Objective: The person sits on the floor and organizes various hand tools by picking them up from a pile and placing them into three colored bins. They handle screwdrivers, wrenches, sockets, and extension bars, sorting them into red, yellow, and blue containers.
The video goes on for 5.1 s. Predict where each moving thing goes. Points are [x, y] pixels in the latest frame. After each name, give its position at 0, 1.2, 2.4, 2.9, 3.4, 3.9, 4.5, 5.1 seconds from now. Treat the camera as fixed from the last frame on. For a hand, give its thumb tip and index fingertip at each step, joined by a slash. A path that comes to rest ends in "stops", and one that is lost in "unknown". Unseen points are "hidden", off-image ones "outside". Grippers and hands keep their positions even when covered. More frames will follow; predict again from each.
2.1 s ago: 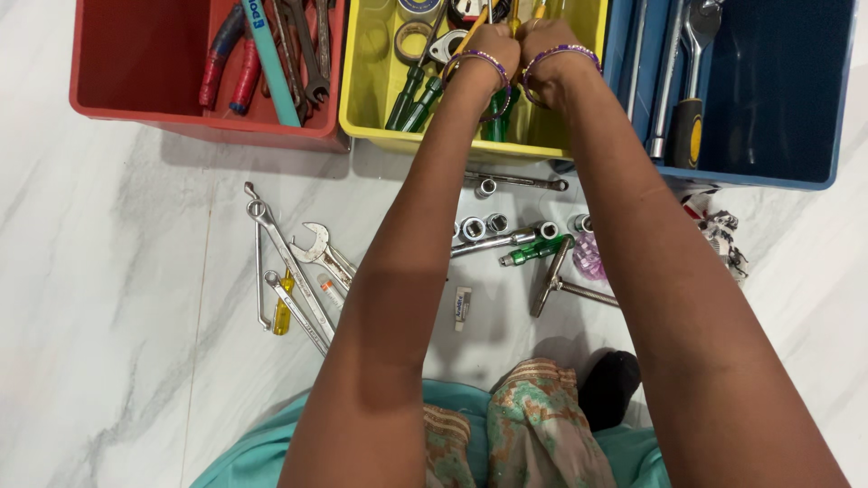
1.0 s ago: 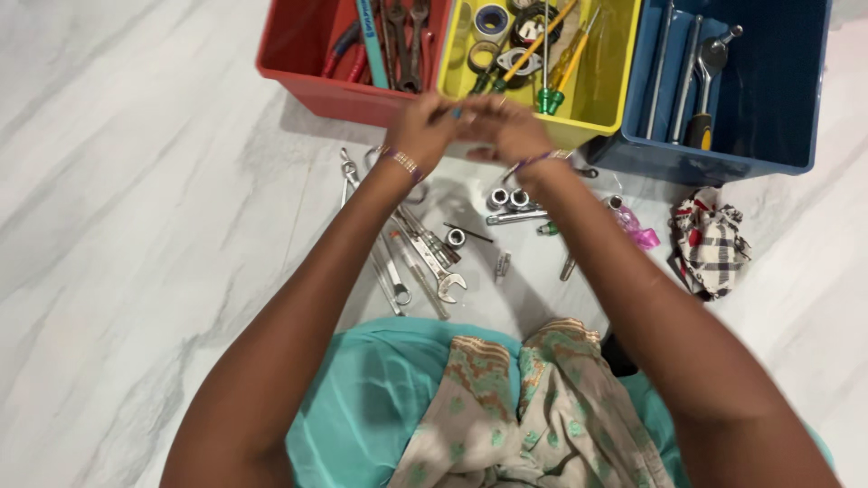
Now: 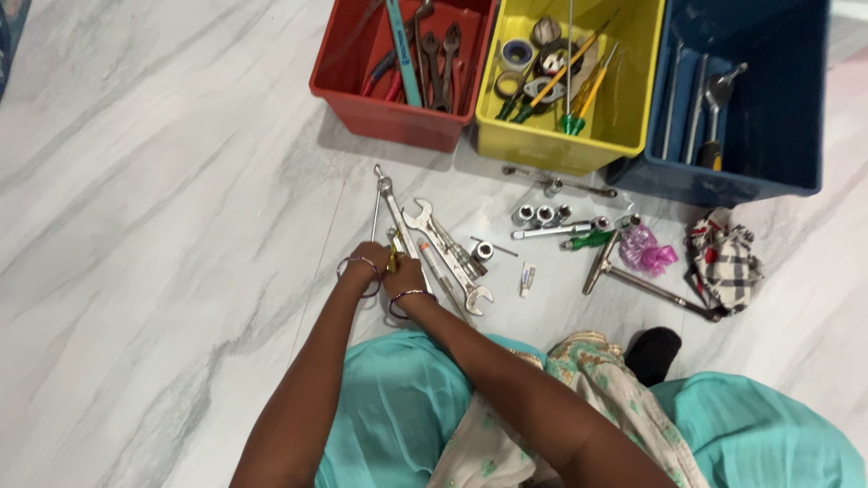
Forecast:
yellow tester screwdriver: [393, 256] [481, 224] [587, 269] [539, 229] [556, 227] [562, 228] [566, 230] [568, 224]
left hand: [388, 264]/[381, 263] [481, 241]/[478, 233] [571, 283]/[586, 282] [532, 254]/[537, 239] [543, 251]/[544, 237] [545, 248]/[549, 237] stops
right hand: [387, 267]/[390, 259] [479, 269]/[477, 237] [614, 217]/[599, 214] [541, 262]/[545, 234] [559, 254]/[555, 240] [567, 254]/[566, 242] stops

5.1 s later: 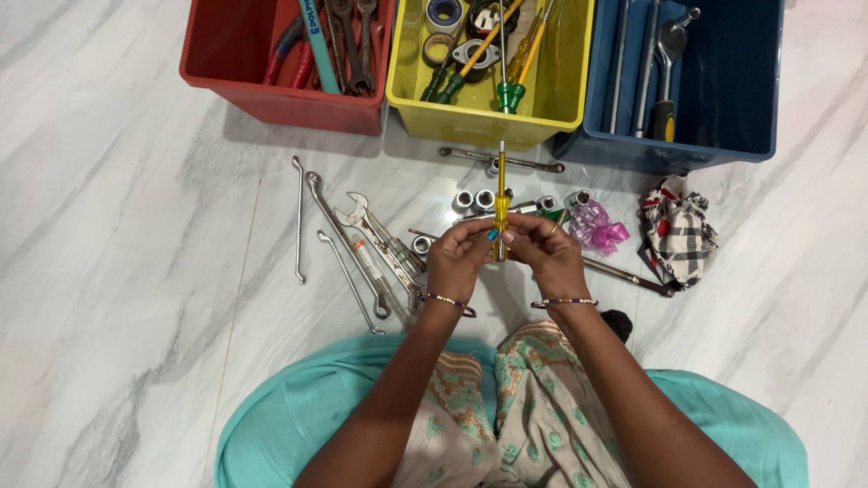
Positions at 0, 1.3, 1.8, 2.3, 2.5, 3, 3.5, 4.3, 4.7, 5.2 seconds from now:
yellow tester screwdriver: [502, 207] [496, 190] [493, 197] [490, 198] [489, 198] [491, 196] [493, 189] [517, 81] [518, 46] [516, 23]
left hand: [489, 235]/[492, 223] [486, 218]/[487, 203] [485, 225]/[484, 209] [483, 225]/[484, 210] [483, 226]/[483, 210] [486, 225]/[484, 210] [485, 216]/[485, 202] [508, 108]/[507, 98] [510, 76]/[507, 67] [514, 49]/[509, 44]
right hand: [510, 236]/[509, 220] [505, 221]/[500, 206] [498, 225]/[497, 212] [502, 226]/[497, 214] [501, 226]/[496, 215] [500, 226]/[497, 213] [502, 217]/[499, 202] [529, 107]/[521, 100] [526, 74]/[520, 68] [522, 48]/[520, 42]

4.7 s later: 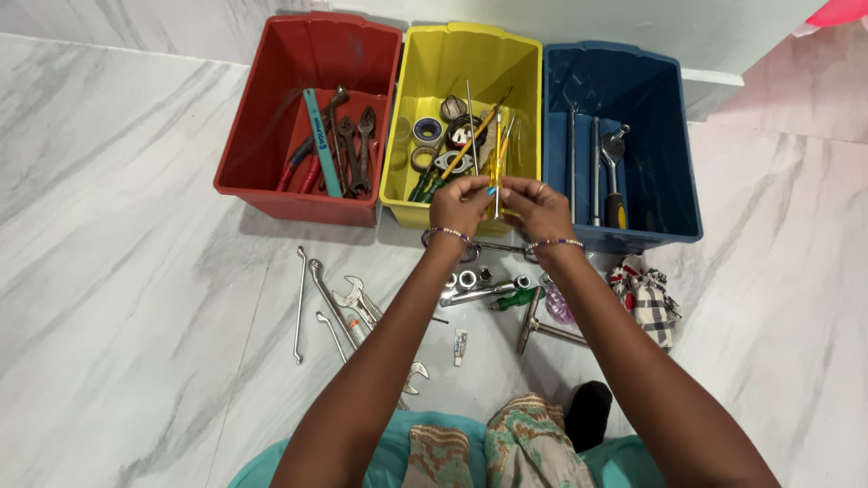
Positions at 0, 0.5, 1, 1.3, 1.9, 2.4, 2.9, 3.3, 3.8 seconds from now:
yellow tester screwdriver: [498, 167] [496, 146] [493, 142] [490, 140] [491, 156] stops
left hand: [492, 188]/[490, 181] [496, 164]/[491, 159] [494, 163]/[486, 155] [484, 161]/[482, 151] [482, 178]/[488, 171] [483, 166]/[489, 158] [497, 131]/[497, 121] [497, 197]/[487, 190] [484, 306]/[485, 296]
right hand: [505, 190]/[500, 184] [501, 165]/[500, 159] [498, 163]/[498, 155] [495, 160]/[492, 152] [494, 168]/[490, 163] [495, 167]/[486, 157] [504, 133]/[494, 120] [500, 207]/[495, 192] [508, 309]/[502, 295]

